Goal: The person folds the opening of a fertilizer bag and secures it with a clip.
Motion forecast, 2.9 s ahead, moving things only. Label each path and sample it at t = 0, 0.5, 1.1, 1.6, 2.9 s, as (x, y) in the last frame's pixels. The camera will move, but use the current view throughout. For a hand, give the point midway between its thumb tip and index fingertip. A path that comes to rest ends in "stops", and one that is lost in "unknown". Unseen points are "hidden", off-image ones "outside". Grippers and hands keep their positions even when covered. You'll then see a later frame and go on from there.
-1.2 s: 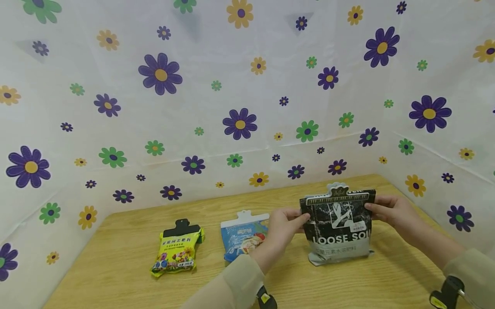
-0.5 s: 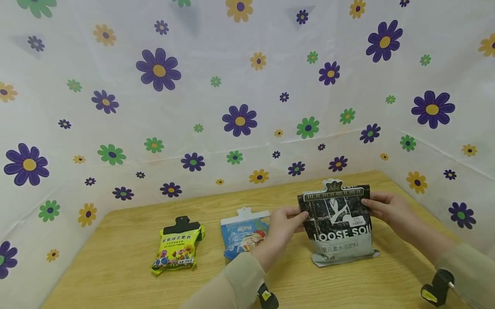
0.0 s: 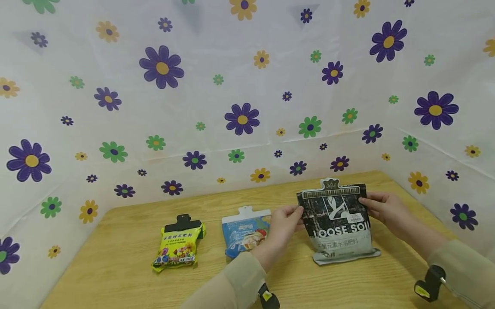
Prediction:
left hand: (291, 202) (290, 203) (290, 207) (289, 212) unknown

